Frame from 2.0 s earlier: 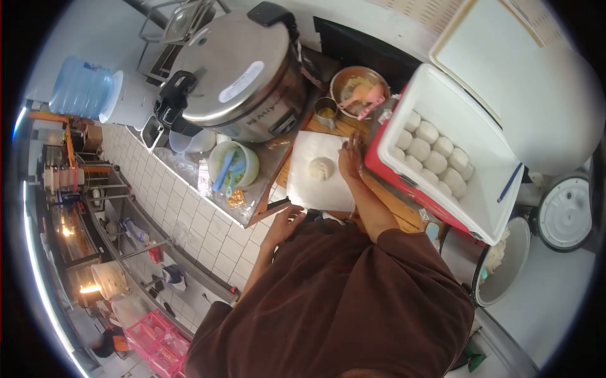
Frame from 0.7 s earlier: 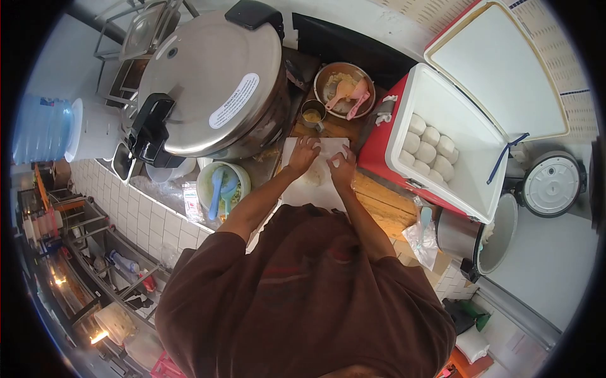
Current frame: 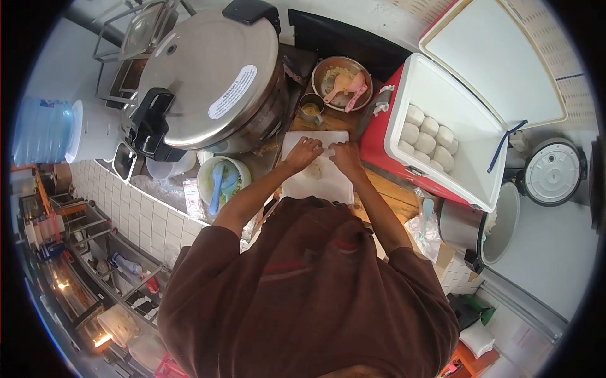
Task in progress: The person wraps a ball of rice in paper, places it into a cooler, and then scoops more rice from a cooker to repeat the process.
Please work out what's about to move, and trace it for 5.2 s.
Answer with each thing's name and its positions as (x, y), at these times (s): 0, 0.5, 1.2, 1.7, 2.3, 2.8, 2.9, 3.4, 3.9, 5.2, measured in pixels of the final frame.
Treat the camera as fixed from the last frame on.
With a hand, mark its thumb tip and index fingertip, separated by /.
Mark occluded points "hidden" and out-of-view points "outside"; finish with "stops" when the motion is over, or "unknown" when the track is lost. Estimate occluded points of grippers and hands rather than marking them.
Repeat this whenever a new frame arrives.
rice ball with white wrapping paper: (314, 168) (315, 170) (317, 181) (316, 182) (315, 191) (313, 194) (314, 195) (316, 191) (317, 184) (317, 185)
left hand: (318, 156)/(321, 151) (307, 150)/(302, 139) (297, 188)/(289, 183) (292, 163)/(297, 150) (303, 198)/(306, 192) (312, 211)/(315, 204) (312, 212)/(315, 205) (313, 195)/(314, 190) (307, 185)/(304, 180) (304, 192)/(305, 187)
right hand: (331, 158)/(333, 150) (329, 149)/(336, 143) (342, 195)/(347, 186) (340, 152)/(337, 144) (331, 193)/(316, 186) (326, 198)/(318, 186) (324, 197)/(317, 186) (323, 204)/(322, 189) (326, 178)/(334, 177) (335, 188)/(335, 182)

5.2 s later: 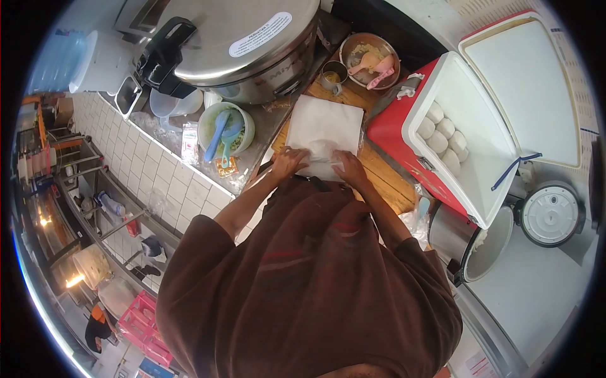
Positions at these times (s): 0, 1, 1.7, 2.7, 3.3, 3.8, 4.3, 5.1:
rice ball with white wrapping paper: (321, 154) (333, 159) (402, 183) (458, 150) (468, 156) stops
rice ball with white wrapping paper: hidden hidden hidden hidden hidden hidden (336, 145) (323, 139)
teal rice scoop: hidden hidden (477, 244) (477, 244) (465, 224) (497, 253) (342, 152) (321, 138)
left hand: (306, 158)/(308, 153) (331, 148)/(333, 139) (425, 221)/(439, 184) (464, 165)/(476, 157) (475, 173)/(485, 165) (425, 223)/(408, 225) (323, 168)/(309, 131) (321, 170)/(299, 134)
right hand: (338, 161)/(339, 155) (346, 170)/(351, 161) (449, 194)/(435, 171) (495, 261)/(492, 258) (466, 238)/(465, 237) (490, 264)/(487, 261) (353, 166)/(347, 158) (344, 155)/(330, 138)

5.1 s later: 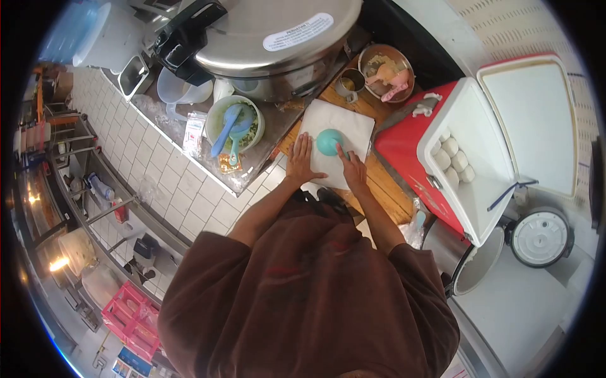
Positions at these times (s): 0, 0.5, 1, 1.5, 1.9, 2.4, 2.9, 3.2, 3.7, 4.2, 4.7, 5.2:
teal rice scoop: (330, 144) (468, 258) (479, 257) (470, 236) (459, 241) (461, 237) (459, 244) (460, 238) (456, 238) (471, 271) hidden hidden
left hand: (327, 176)/(309, 137) (381, 210)/(371, 211) (466, 262)/(462, 247) (466, 260)/(465, 248) (466, 261)/(467, 244) (465, 262)/(467, 244) (465, 263)/(468, 244) (464, 263)/(468, 243) (462, 258)/(464, 248) (334, 186)/(337, 167) (299, 167)/(295, 169) (341, 128)/(348, 117)
right hand: (351, 163)/(339, 145) (461, 266)/(477, 271) (478, 270)/(478, 271) (470, 253)/(469, 251) (457, 257)/(455, 256) (462, 255)/(463, 254) (465, 261)/(459, 261) (464, 251)/(459, 253) (460, 252)/(455, 255) (386, 183)/(379, 180) (353, 130)/(354, 128) (353, 140)/(358, 137)

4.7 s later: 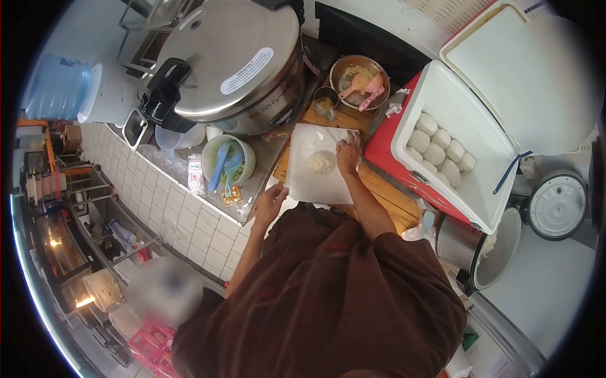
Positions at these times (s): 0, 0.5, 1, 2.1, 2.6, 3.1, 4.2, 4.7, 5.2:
rice ball with white wrapping paper: (321, 163) (320, 162) (321, 165) (319, 176) (318, 185) (315, 187) (319, 176) (317, 180) (321, 174)
left hand: (288, 190)/(287, 192) (326, 146)/(331, 134) (312, 147)/(312, 137) (302, 150)/(306, 143) (306, 198)/(307, 193) (309, 205)/(314, 200) (307, 164)/(305, 158) (301, 186)/(305, 180) (309, 171)/(312, 163)
right hand: (340, 146)/(340, 143) (336, 155)/(341, 151) (345, 154)/(351, 152) (349, 156)/(345, 148) (331, 191)/(320, 178) (318, 203)/(317, 179) (335, 172)/(338, 168) (338, 189)/(336, 184) (335, 172)/(333, 164)

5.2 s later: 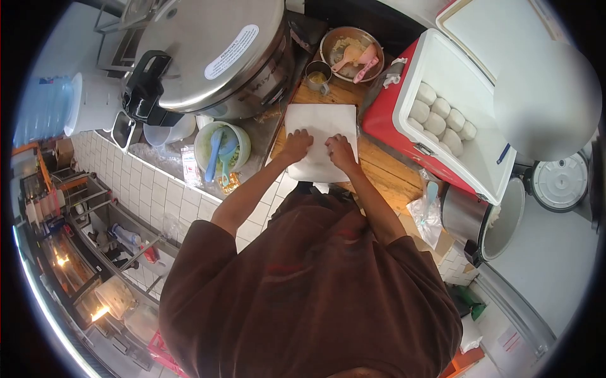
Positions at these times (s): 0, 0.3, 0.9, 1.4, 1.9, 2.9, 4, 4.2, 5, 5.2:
rice ball with white wrapping paper: (319, 151) (321, 165) (367, 146) (456, 212) (463, 149) stops
teal rice scoop: hidden hidden hidden (496, 224) (496, 224) (509, 212) (318, 141) (321, 140) (510, 240) (508, 227)
left hand: (306, 149)/(309, 140) (316, 160)/(315, 152) (383, 169)/(376, 135) (458, 238)/(478, 211) (467, 160)/(473, 146) (454, 219)/(444, 220) (322, 169)/(297, 132) (322, 170)/(297, 133) (421, 210)/(420, 209) (469, 230)/(461, 214)
right hand: (334, 148)/(331, 140) (332, 170)/(334, 160) (395, 150)/(389, 147) (487, 214)/(468, 168) (517, 236)/(516, 231) (505, 226)/(502, 223) (342, 157)/(329, 141) (341, 160)/(328, 143) (499, 250)/(503, 249) (503, 241)/(504, 239)

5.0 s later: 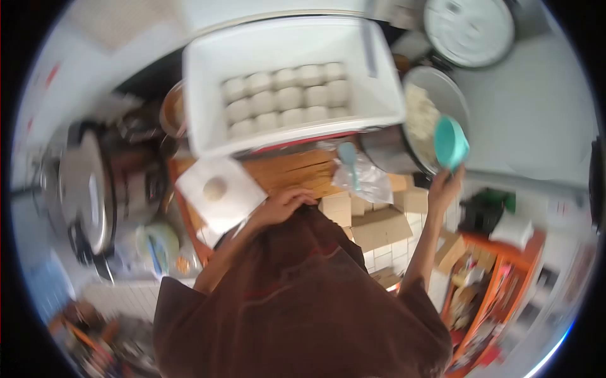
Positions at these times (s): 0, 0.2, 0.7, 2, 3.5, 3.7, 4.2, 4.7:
teal rice scoop: (451, 145) (449, 127) (412, 96) (405, 125) (408, 128) (411, 128) (392, 162) hidden
left hand: (306, 198)/(312, 194) (393, 170)/(379, 158) (414, 145)/(401, 133) (414, 145)/(400, 133) (376, 151)/(375, 161) (288, 176)/(292, 183) (195, 187)/(191, 182) (194, 192)/(189, 191)
right hand: (445, 166)/(452, 159) (456, 144)/(457, 141) (424, 108)/(423, 107) (416, 137)/(415, 138) (419, 138)/(415, 144) (423, 121)/(427, 121) (223, 203)/(223, 202) (203, 175)/(197, 169)

